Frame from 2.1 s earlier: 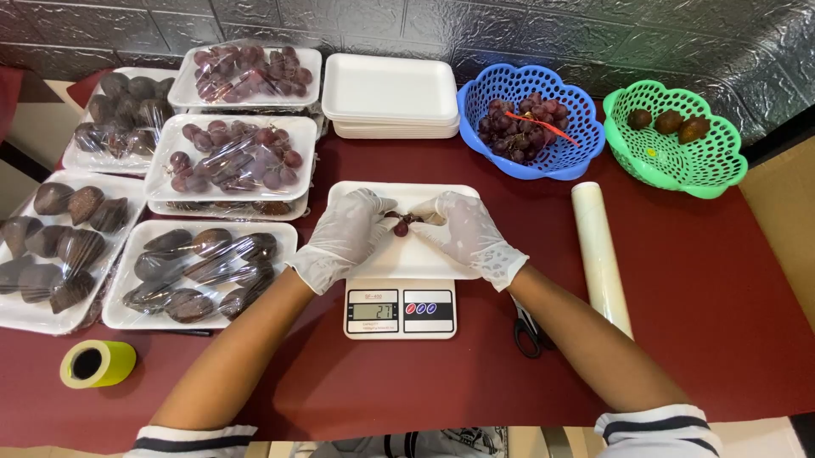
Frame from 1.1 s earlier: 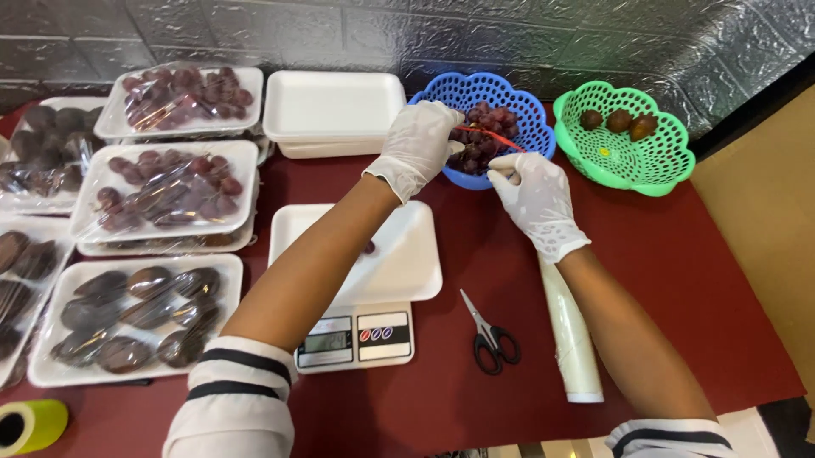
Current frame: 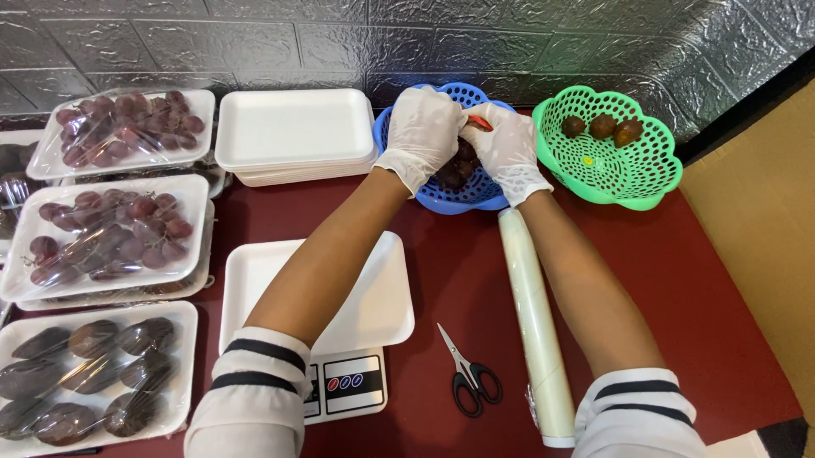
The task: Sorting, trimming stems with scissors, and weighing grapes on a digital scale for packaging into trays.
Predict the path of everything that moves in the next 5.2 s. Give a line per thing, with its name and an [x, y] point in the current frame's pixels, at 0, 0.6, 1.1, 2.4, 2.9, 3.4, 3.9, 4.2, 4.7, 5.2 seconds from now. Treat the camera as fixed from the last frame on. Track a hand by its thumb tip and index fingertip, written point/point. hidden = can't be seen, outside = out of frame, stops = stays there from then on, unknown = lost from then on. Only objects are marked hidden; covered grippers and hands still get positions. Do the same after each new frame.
black-handled scissors: [466, 373] [466, 373] [462, 367] [468, 366] [498, 222] [481, 165] [476, 166] stops
left hand: [451, 125]/[450, 130] [459, 118]/[439, 128] [458, 118]/[431, 129] [459, 115]/[429, 126] [455, 117]/[427, 126] [453, 116]/[433, 129] [452, 117]/[427, 130] [450, 117]/[427, 124] stops
right hand: [458, 130]/[462, 112] [469, 245]/[477, 230] [455, 373]/[472, 358] [487, 382]/[464, 341] [512, 239]/[498, 219] [494, 183]/[491, 161] [477, 181]/[478, 172] [474, 180]/[477, 169] [475, 181]/[477, 166] [473, 181]/[477, 162]

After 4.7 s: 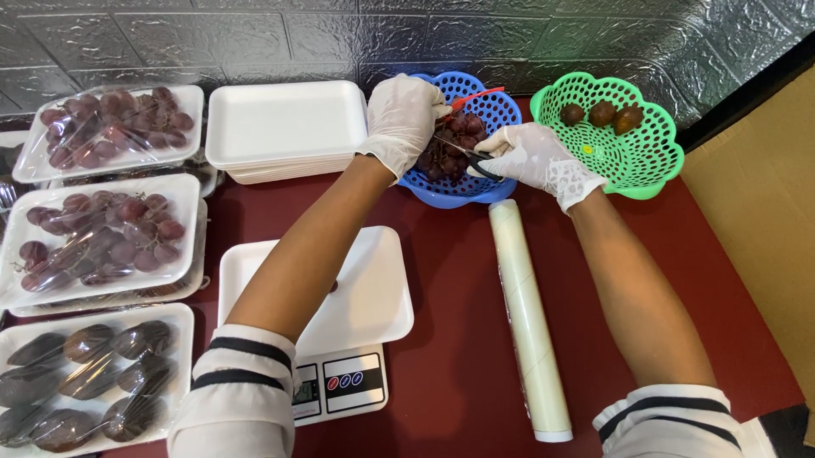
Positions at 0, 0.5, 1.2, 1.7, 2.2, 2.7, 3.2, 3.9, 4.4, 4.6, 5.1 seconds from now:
black-handled scissors: [472, 156] [470, 156] [468, 160] [469, 160] [470, 204] [456, 310] [453, 320] [463, 325] stops
left hand: [448, 106]/[422, 114] [446, 104]/[419, 114] [450, 110]/[422, 120] [446, 111]/[421, 118] [449, 115]/[425, 126] [446, 121]/[435, 126] [439, 124]/[441, 118] [446, 131]/[422, 126] [417, 162]/[407, 158] [416, 162]/[408, 156] [430, 160]/[426, 155]
right hand: [472, 173]/[475, 157] [470, 173]/[474, 153] [467, 175]/[473, 164] [470, 173]/[472, 172] [471, 224]/[481, 204] [465, 326]/[476, 319] [448, 339]/[466, 332] [455, 178]/[453, 164] [433, 172]/[434, 162] [433, 171]/[434, 161] [438, 165]/[441, 159]

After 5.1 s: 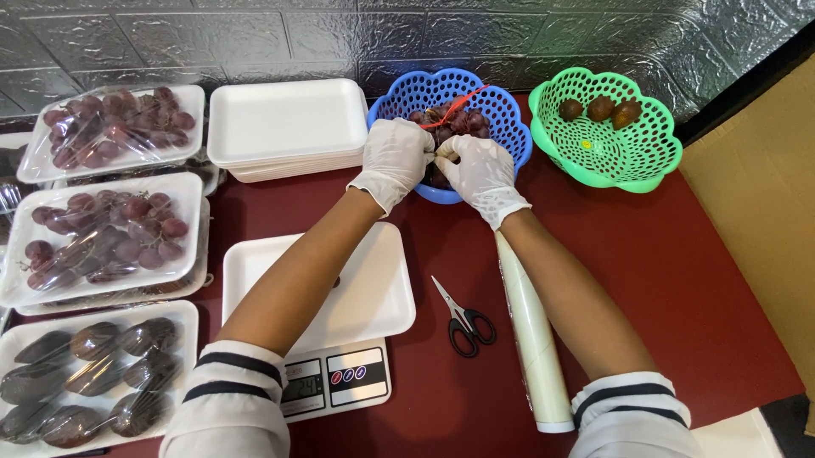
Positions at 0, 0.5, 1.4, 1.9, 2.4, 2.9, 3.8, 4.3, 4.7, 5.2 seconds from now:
small red grape cluster: [436, 174] [441, 164] [373, 246] [332, 310] [327, 311] [327, 312] [315, 318] [323, 312] stops
left hand: [430, 158]/[427, 152] [434, 145]/[430, 145] [358, 247]/[352, 247] [315, 312]/[307, 305] [307, 313]/[303, 306] [308, 313]/[305, 311] [304, 310]/[293, 296] [342, 301]/[332, 281] [391, 293]/[383, 281] [400, 223]/[387, 217]
right hand: [439, 162]/[441, 156] [448, 150]/[447, 146] [369, 238]/[372, 228] [327, 309]/[326, 304] [325, 309]/[326, 301] [329, 307]/[326, 299] [333, 322]/[330, 287] [387, 305]/[384, 281] [428, 303]/[426, 283] [466, 342]/[469, 314]

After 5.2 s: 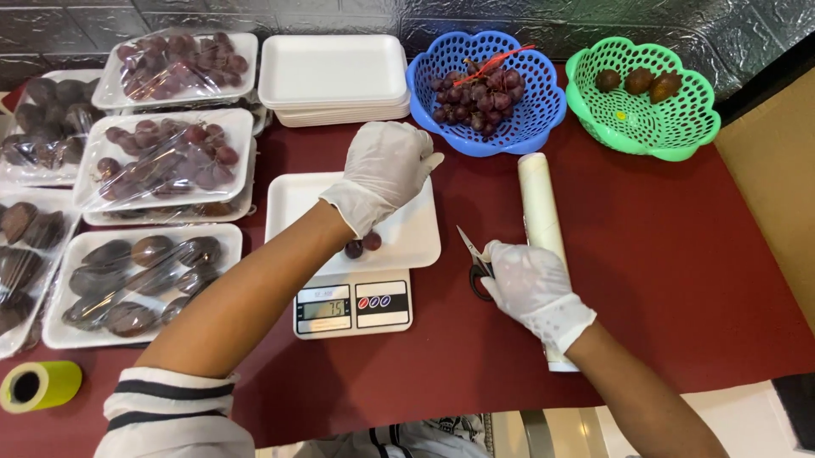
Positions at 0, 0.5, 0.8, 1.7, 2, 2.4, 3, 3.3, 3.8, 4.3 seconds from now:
black-handled scissors: [479, 265] [482, 253] [486, 231] [484, 73] [488, 80] [487, 74] [477, 71] stops
left hand: [433, 164]/[422, 157] [438, 142]/[426, 138] [438, 118]/[427, 113] [450, 124]/[455, 94] [456, 112]/[457, 94] [449, 105]/[452, 86] stops
right hand: [486, 285]/[491, 259] [494, 279]/[493, 244] [500, 258]/[493, 230] [475, 102]/[484, 117] [478, 102]/[481, 117] [481, 96]/[484, 114] [474, 92]/[476, 108] [475, 89]/[476, 107] [484, 89]/[481, 110] [487, 87]/[484, 108]

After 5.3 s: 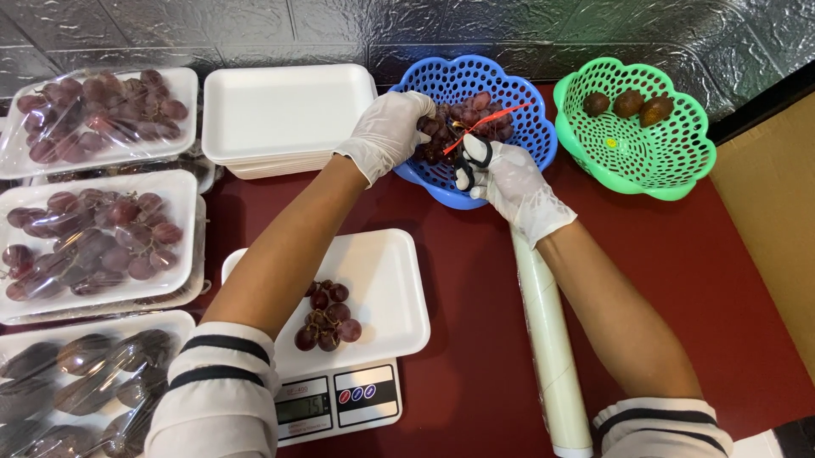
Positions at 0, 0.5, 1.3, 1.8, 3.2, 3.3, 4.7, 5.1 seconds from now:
black-handled scissors: [469, 155] [466, 159] [483, 280] [468, 317] [451, 384] stops
small red grape cluster: [432, 126] [432, 124] [416, 125] [412, 141] [219, 343] [216, 345] [264, 312] [265, 315]
left hand: [442, 132]/[426, 119] [431, 140]/[430, 118] [412, 139]/[407, 119] [404, 151]/[400, 137] [264, 348]/[200, 297] [265, 350]/[202, 301] [283, 330]/[236, 292] [277, 336]/[225, 297]
right hand: [463, 139]/[465, 156] [461, 145]/[468, 162] [491, 287]/[495, 275] [473, 341]/[480, 328] [246, 332]/[234, 295] [245, 334]/[231, 299] [273, 282]/[266, 264] [269, 280]/[266, 272]

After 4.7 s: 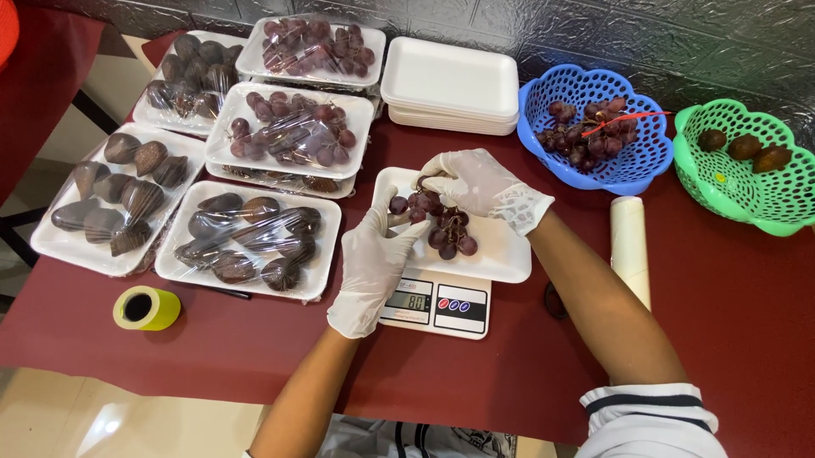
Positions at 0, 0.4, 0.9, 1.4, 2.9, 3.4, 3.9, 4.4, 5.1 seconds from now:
black-handled scissors: [553, 300] [553, 300] [553, 300] [553, 300] [553, 300] [553, 300] [553, 300] [563, 283] [549, 284]
left hand: [428, 222]/[397, 186] [429, 220]/[392, 186] [416, 226]/[393, 203] [413, 229]/[398, 204] [410, 212]/[406, 199] [404, 214]/[397, 197] [391, 226]/[385, 200] [407, 254]/[408, 239] [444, 251]/[447, 231]
right hand: [426, 187]/[421, 175] [422, 186]/[417, 183] [414, 190]/[411, 186] [415, 190]/[404, 180] [427, 196]/[413, 182] [427, 196]/[409, 181] [527, 202]/[519, 166] [558, 307]/[570, 278] [558, 303]/[565, 265]

